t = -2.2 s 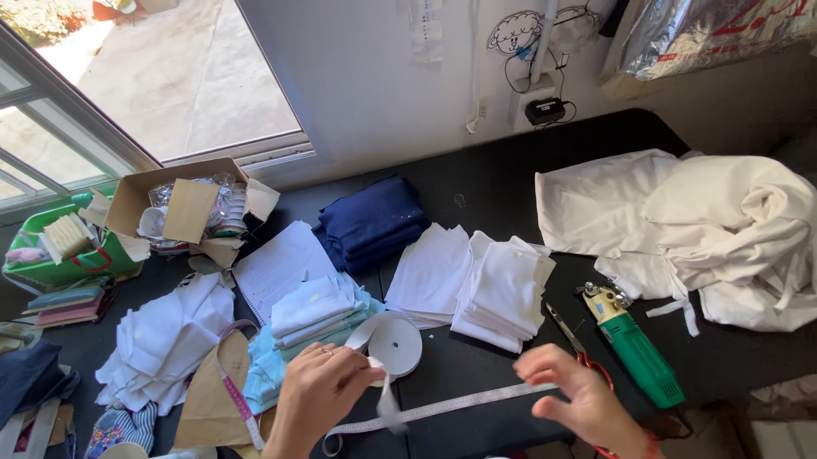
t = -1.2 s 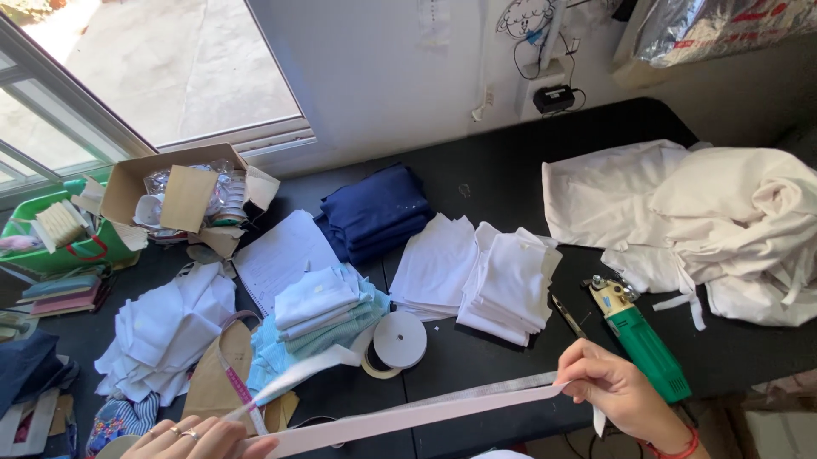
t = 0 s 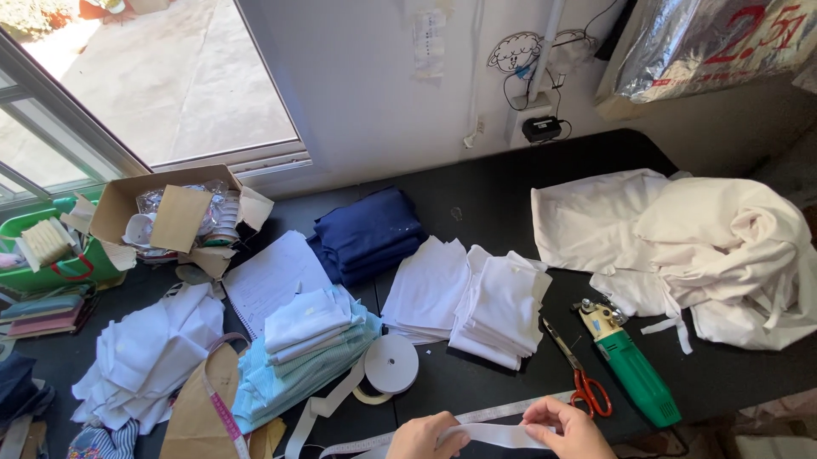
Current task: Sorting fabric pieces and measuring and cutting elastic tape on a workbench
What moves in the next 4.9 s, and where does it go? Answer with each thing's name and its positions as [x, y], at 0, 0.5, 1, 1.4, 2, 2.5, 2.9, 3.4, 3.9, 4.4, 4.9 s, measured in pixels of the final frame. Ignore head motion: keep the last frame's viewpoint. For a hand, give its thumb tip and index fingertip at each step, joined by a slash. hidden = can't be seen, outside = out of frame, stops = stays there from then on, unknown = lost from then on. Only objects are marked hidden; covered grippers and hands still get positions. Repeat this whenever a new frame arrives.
red-handled scissors: [580, 374] [580, 374] [580, 374] [580, 374] [580, 374] [580, 374] [580, 374] [580, 374] [584, 363] [573, 397] [476, 426]
left hand: [467, 436]/[461, 434] [464, 436]/[461, 435] [457, 440]/[447, 437] outside [431, 442]/[422, 433] [385, 442]/[378, 444] [362, 445]/[356, 450] [351, 443]/[349, 450] [385, 437]/[386, 433] [409, 406]/[411, 408] [433, 400]/[417, 397]
right hand: [526, 428]/[524, 422] [521, 418]/[517, 411] [537, 407]/[535, 395] [579, 426]/[574, 419] [589, 400]/[596, 394] [589, 396]/[593, 394] [591, 397]/[597, 393] [592, 396]/[597, 392] [610, 393]/[608, 371] [596, 433]/[592, 416] outside

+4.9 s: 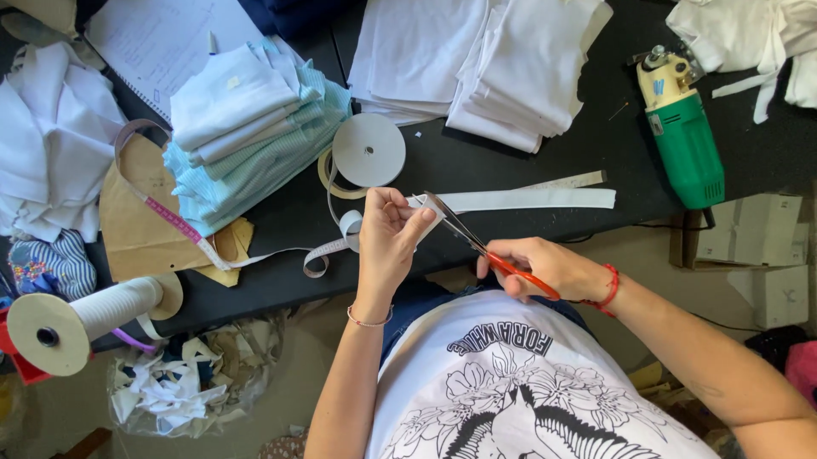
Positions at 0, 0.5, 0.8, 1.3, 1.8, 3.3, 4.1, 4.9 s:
red-handled scissors: [492, 256] [479, 253] [488, 259] [495, 258] [552, 219] [592, 213] [653, 172] [649, 172]
left hand: [429, 211]/[407, 206] [439, 222]/[406, 210] [444, 227]/[414, 212] [453, 239]/[430, 219] [480, 270]/[469, 250] [459, 252]/[478, 213] [363, 259]/[351, 269] [330, 259]/[330, 267]
right hand: [507, 297]/[491, 282] [476, 310]/[478, 267] [483, 313]/[488, 272] [483, 306]/[490, 268] [513, 246]/[530, 225] [542, 249]/[565, 229] [615, 181]/[642, 177] [614, 180]/[638, 176]

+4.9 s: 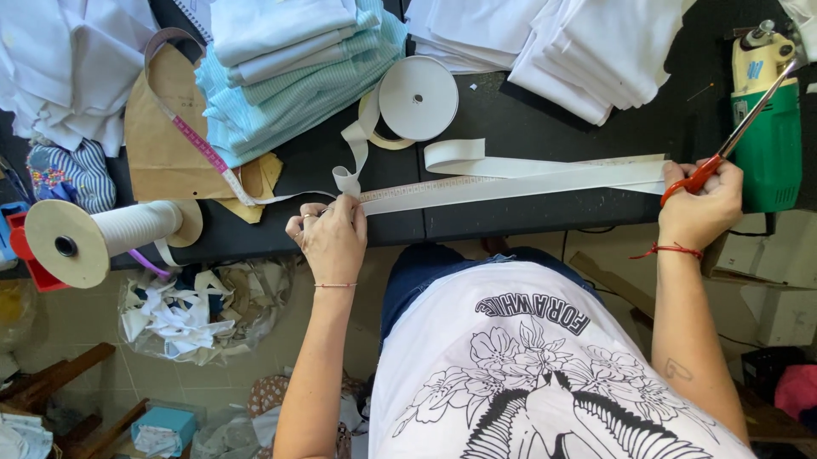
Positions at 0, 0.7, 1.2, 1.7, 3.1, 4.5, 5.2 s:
red-handled scissors: [715, 162] [522, 229] [498, 210] [604, 185] [638, 137] stops
cut white elastic strip: hidden hidden [563, 176] [563, 176] [522, 115] [676, 3] outside
left hand: [355, 207]/[354, 216] [439, 142]/[441, 134] [457, 161]/[428, 162] [363, 177]/[346, 164] outside outside outside
right hand: [670, 167]/[700, 164] [539, 265]/[511, 257] [484, 263]/[488, 224] [605, 222]/[602, 187] [560, 165]/[562, 162] [695, 46]/[730, 23] outside

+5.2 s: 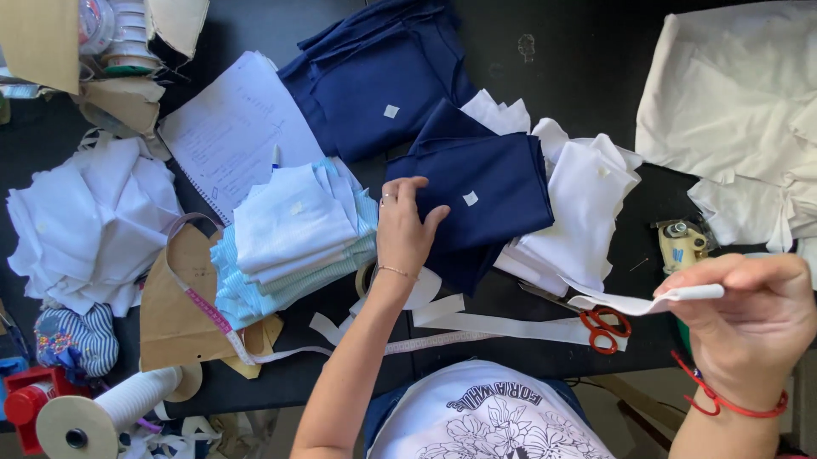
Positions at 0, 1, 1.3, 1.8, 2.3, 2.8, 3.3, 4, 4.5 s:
cut white elastic strip: [511, 326] [511, 326] [511, 326] [511, 326] [511, 326] [511, 326] [484, 330] [556, 283] [581, 241]
cut white elastic strip: [638, 302] [479, 241] hidden hidden hidden hidden hidden hidden hidden
folded navy fabric piece: [470, 189] [473, 240] [484, 198] [462, 168] [530, 76] [555, 80] stops
left hand: [450, 210]/[428, 187] [467, 314]/[481, 309] [450, 186]/[423, 154] [464, 205]/[473, 183] [444, 323]/[460, 325] [462, 231]/[456, 238] [353, 93]/[313, 76] [349, 86]/[319, 71] [354, 83]/[342, 72]
right hand: [671, 299]/[732, 274] [501, 297]/[488, 279] [592, 190]/[559, 182] [484, 225]/[472, 160] [575, 105]/[581, 76] [505, 350]/[504, 329] [507, 333]/[506, 332] [592, 328]/[606, 325] [600, 249]/[613, 227]

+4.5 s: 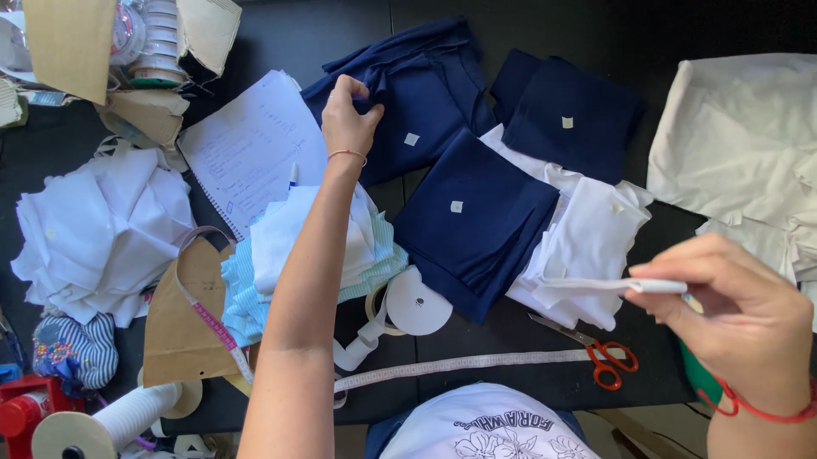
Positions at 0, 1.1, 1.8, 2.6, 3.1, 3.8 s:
red-handled scissors: [595, 349] [595, 349] [595, 349] [594, 350] [631, 371] [665, 358]
roll of white elastic tape: [419, 301] [419, 301] [419, 301] [419, 301] [419, 338] outside
cut white elastic strip: [610, 284] [420, 78] hidden hidden hidden hidden
folded navy fabric piece: [402, 115] [429, 114] outside [570, 129] stops
left hand: [375, 108]/[365, 97] [395, 114]/[386, 85] [455, 48]/outside [384, 340]/[402, 332] [320, 358]/[352, 339] outside
right hand: [628, 293]/[642, 272] [536, 114]/[518, 123] [556, 256]/[542, 246] [610, 378]/[620, 348] [650, 403]/[654, 376] [637, 405]/[647, 376]

